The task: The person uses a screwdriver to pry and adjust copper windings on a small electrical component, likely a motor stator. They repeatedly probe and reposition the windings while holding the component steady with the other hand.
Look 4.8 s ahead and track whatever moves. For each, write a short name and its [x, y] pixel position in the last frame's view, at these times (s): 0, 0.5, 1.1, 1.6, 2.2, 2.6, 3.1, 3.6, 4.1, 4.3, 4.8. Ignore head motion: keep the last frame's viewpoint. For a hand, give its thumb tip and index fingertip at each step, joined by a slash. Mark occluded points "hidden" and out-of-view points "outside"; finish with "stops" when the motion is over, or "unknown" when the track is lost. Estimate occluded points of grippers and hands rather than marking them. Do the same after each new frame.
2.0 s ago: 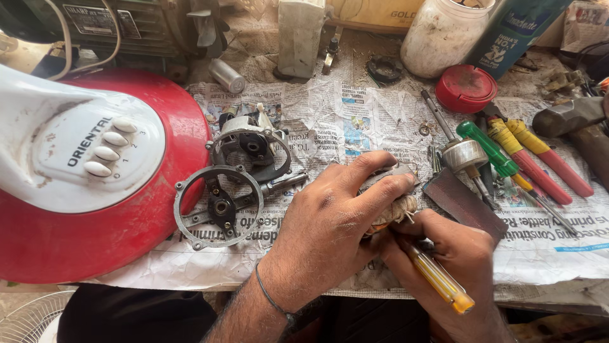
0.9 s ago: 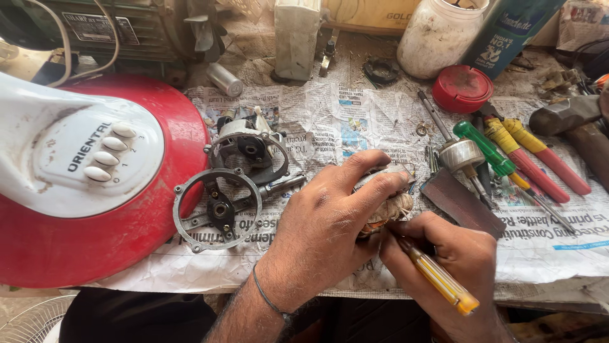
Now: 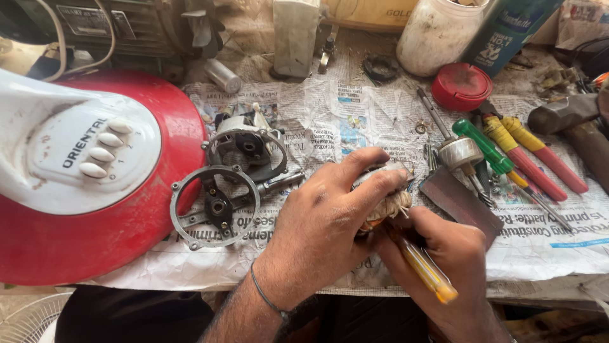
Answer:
yellow-handled screwdriver: [424, 268] [425, 269] [436, 274] [435, 273] [437, 280] [434, 279] [430, 275] [433, 281] stops

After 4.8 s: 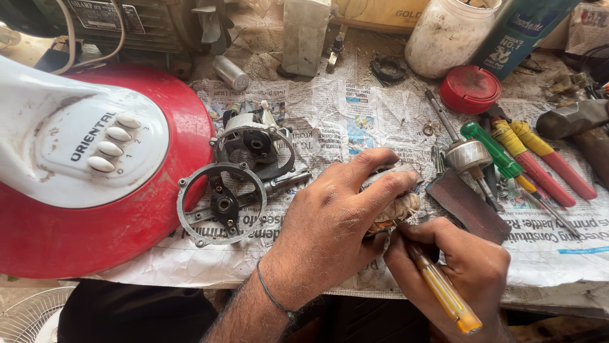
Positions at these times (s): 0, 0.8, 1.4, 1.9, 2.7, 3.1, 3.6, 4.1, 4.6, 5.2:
left hand: [383, 235]/[412, 176] [383, 239]/[411, 177] [385, 238]/[415, 153] [388, 235]/[416, 153] [390, 243]/[419, 155] [393, 239]/[419, 154] [389, 233]/[425, 159] stops
right hand: [394, 234]/[407, 226] [395, 240]/[407, 221] [395, 243]/[408, 225] [396, 243]/[408, 227] [404, 249]/[410, 231] [396, 248]/[403, 230] [399, 245]/[407, 231] [400, 244]/[409, 231] [396, 244]/[406, 229] [395, 246]/[408, 228]

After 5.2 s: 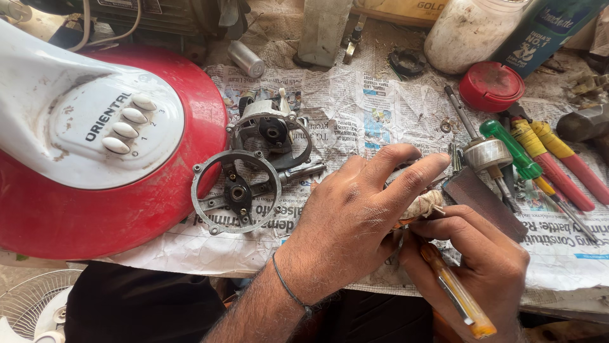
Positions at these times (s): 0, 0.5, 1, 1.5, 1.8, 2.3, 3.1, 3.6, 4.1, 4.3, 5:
right hand: [406, 243]/[420, 226] [405, 242]/[420, 228] [404, 240]/[419, 227] [403, 239]/[421, 229] [405, 239]/[421, 230] [411, 232]/[426, 228] [399, 234]/[419, 231] [399, 237]/[418, 233] [401, 237]/[418, 231] [401, 238]/[418, 232] [401, 231]/[418, 228]

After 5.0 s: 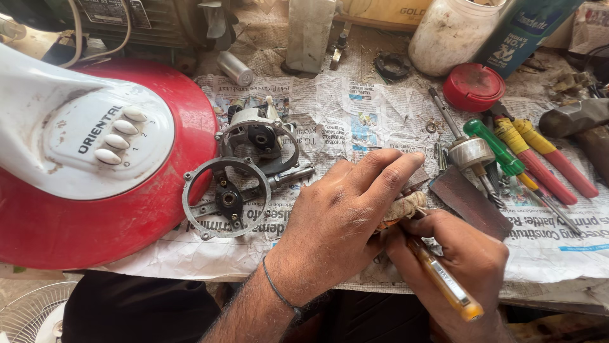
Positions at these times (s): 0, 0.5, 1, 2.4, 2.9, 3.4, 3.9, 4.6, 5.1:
yellow-handled screwdriver: [441, 275] [442, 276] [438, 274] [442, 287] [452, 277] [446, 269] [445, 265] [437, 261] [438, 263]
left hand: [388, 235]/[419, 155] [390, 234]/[419, 153] [388, 234]/[420, 152] [373, 237]/[399, 142] [383, 231]/[402, 144] [386, 209]/[404, 145] [387, 212]/[401, 147] [382, 215]/[400, 144] [380, 226]/[398, 148]
right hand: [392, 230]/[408, 227] [392, 229]/[410, 226] [390, 231]/[408, 225] [399, 244]/[411, 221] [403, 240]/[422, 231] [395, 239]/[414, 235] [393, 231]/[417, 228] [393, 236]/[408, 225] [391, 232]/[410, 222]

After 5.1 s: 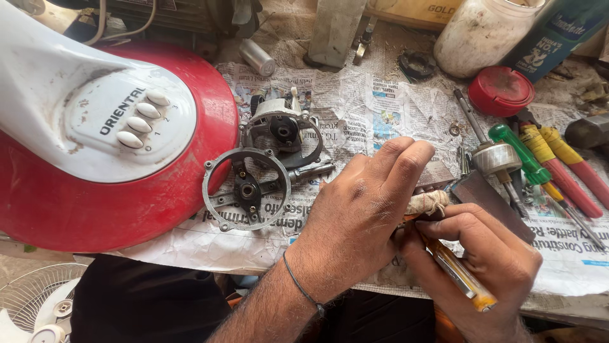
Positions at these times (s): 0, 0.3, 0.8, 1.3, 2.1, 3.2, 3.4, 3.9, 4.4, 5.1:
yellow-handled screwdriver: [455, 270] [452, 271] [450, 268] [451, 270] [449, 270] [466, 290] [459, 285] [479, 281] [479, 278] [496, 279]
left hand: [396, 228]/[425, 149] [395, 224]/[425, 148] [396, 220]/[425, 145] [395, 224]/[424, 146] [394, 221]/[423, 147] [412, 217]/[439, 152] [414, 220]/[429, 158] [404, 241]/[439, 167] [406, 231]/[443, 174] [401, 233]/[442, 170]
right hand: [406, 234]/[427, 226] [404, 235]/[429, 229] [404, 235]/[426, 227] [406, 237]/[425, 228] [403, 238]/[422, 229] [418, 252]/[438, 237] [415, 251]/[436, 233] [423, 239]/[441, 235] [423, 236]/[442, 232] [433, 235]/[449, 230]

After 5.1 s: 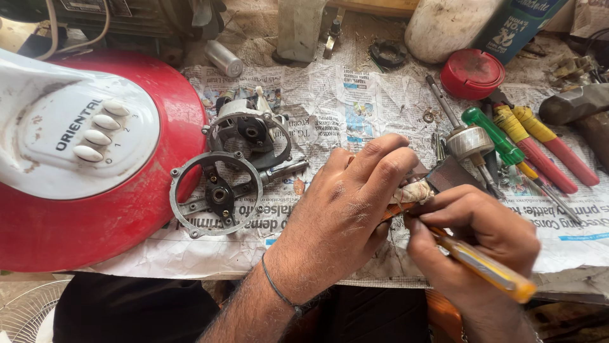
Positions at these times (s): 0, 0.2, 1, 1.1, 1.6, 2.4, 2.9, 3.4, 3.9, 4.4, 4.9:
yellow-handled screwdriver: [476, 262] [463, 268] [472, 265] [465, 269] [467, 272] [462, 273] [466, 269] [467, 272] [459, 272] [455, 267] [449, 263]
right hand: [414, 223]/[429, 217] [407, 225]/[424, 221] [407, 224]/[427, 221] [407, 226]/[426, 224] [405, 227]/[427, 226] [405, 227]/[425, 227] [406, 224]/[429, 222] [406, 227]/[430, 227] [402, 232]/[420, 225] stops

